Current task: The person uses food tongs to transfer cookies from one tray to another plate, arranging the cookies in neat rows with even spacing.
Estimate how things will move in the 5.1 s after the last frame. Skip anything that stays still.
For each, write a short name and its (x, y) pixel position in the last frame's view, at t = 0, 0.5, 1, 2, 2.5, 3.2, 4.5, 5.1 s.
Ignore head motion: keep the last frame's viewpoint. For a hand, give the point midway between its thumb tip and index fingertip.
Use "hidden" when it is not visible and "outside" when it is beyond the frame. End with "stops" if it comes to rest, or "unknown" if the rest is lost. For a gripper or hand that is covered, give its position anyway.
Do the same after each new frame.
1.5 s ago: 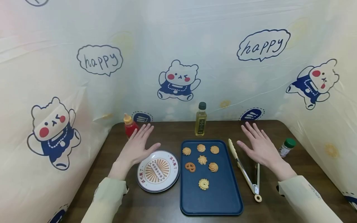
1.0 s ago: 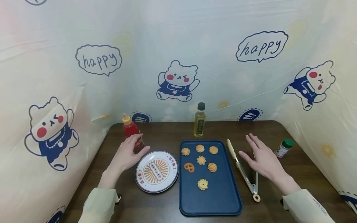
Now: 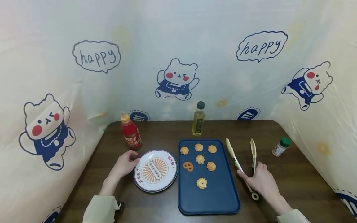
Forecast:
metal food tongs with cream tips: (247, 168) (246, 168) (246, 168) (248, 161) (244, 156) (236, 157) (229, 155) (204, 150)
round ridged golden cookie: (212, 149) (212, 149) (212, 149) (212, 149) (212, 149) (212, 149) (209, 147) (185, 144)
right hand: (243, 169) (243, 171) (244, 170) (247, 163) (242, 158) (234, 158) (228, 156) (204, 152)

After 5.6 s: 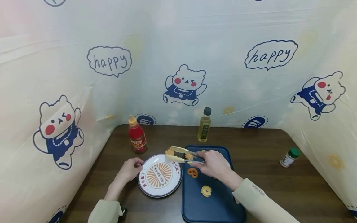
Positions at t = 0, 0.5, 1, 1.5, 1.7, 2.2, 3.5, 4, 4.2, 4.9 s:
metal food tongs with cream tips: (191, 157) (179, 163) (176, 166) (180, 165) (188, 163) (215, 156) (224, 160) (224, 160) (223, 160) (216, 157)
round ridged golden cookie: (170, 152) (158, 160) (156, 162) stops
round ridged golden cookie: (204, 153) (204, 153) (204, 153) (204, 153) (204, 153) (204, 153) (204, 153) (204, 153) (204, 152) (195, 150)
right hand: (188, 160) (175, 166) (173, 167) (176, 166) (184, 163) (213, 158) (224, 162) (224, 162) (224, 161) (216, 158)

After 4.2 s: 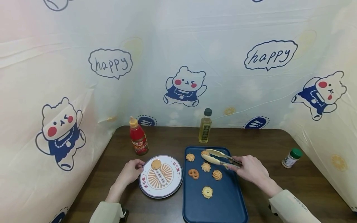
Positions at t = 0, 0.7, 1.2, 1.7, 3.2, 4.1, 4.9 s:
metal food tongs with cream tips: (224, 160) (217, 158) (200, 157) (192, 163) (199, 163) (234, 174) (240, 183)
round ridged golden cookie: (205, 153) (196, 151) (179, 152) (171, 161) (168, 163) stops
right hand: (225, 162) (217, 159) (199, 159) (190, 165) (198, 164) (234, 177) (241, 187)

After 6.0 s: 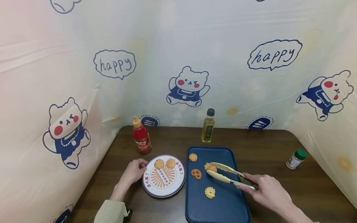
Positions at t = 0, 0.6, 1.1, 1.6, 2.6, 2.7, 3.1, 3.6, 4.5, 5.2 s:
metal food tongs with cream tips: (235, 177) (209, 169) (188, 169) (176, 173) (172, 173) (173, 172) (184, 164) (205, 162) (231, 173) (231, 175)
swirled golden cookie: (213, 168) (187, 163) (167, 166) (155, 172) (152, 174) stops
right hand: (236, 181) (209, 172) (187, 171) (173, 174) (170, 174) (171, 173) (183, 165) (204, 164) (230, 174) (231, 178)

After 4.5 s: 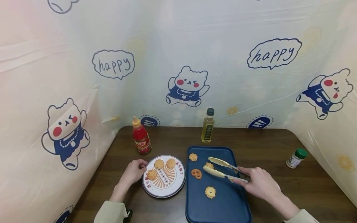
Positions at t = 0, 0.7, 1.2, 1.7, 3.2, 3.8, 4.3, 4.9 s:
metal food tongs with cream tips: (231, 172) (231, 174) (231, 174) (231, 172) (201, 168) (189, 173) (186, 176) (186, 175)
star-shaped golden cookie: (209, 167) (209, 167) (209, 166) (208, 163) (178, 163) (168, 170) (165, 173) (165, 175)
right hand: (230, 174) (231, 177) (232, 177) (231, 175) (200, 170) (189, 175) (186, 178) (186, 177)

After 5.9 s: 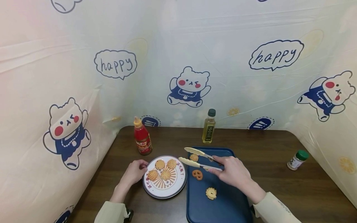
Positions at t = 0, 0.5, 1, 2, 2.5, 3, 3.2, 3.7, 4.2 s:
metal food tongs with cream tips: (206, 162) (216, 162) (215, 164) (215, 164) (214, 164) (213, 162) (211, 164) (204, 170) (201, 174)
swirled golden cookie: (194, 158) (194, 158) (194, 158) (194, 157) (195, 156) (193, 155) (190, 156) (182, 164) (178, 171)
right hand: (206, 164) (215, 165) (214, 167) unknown

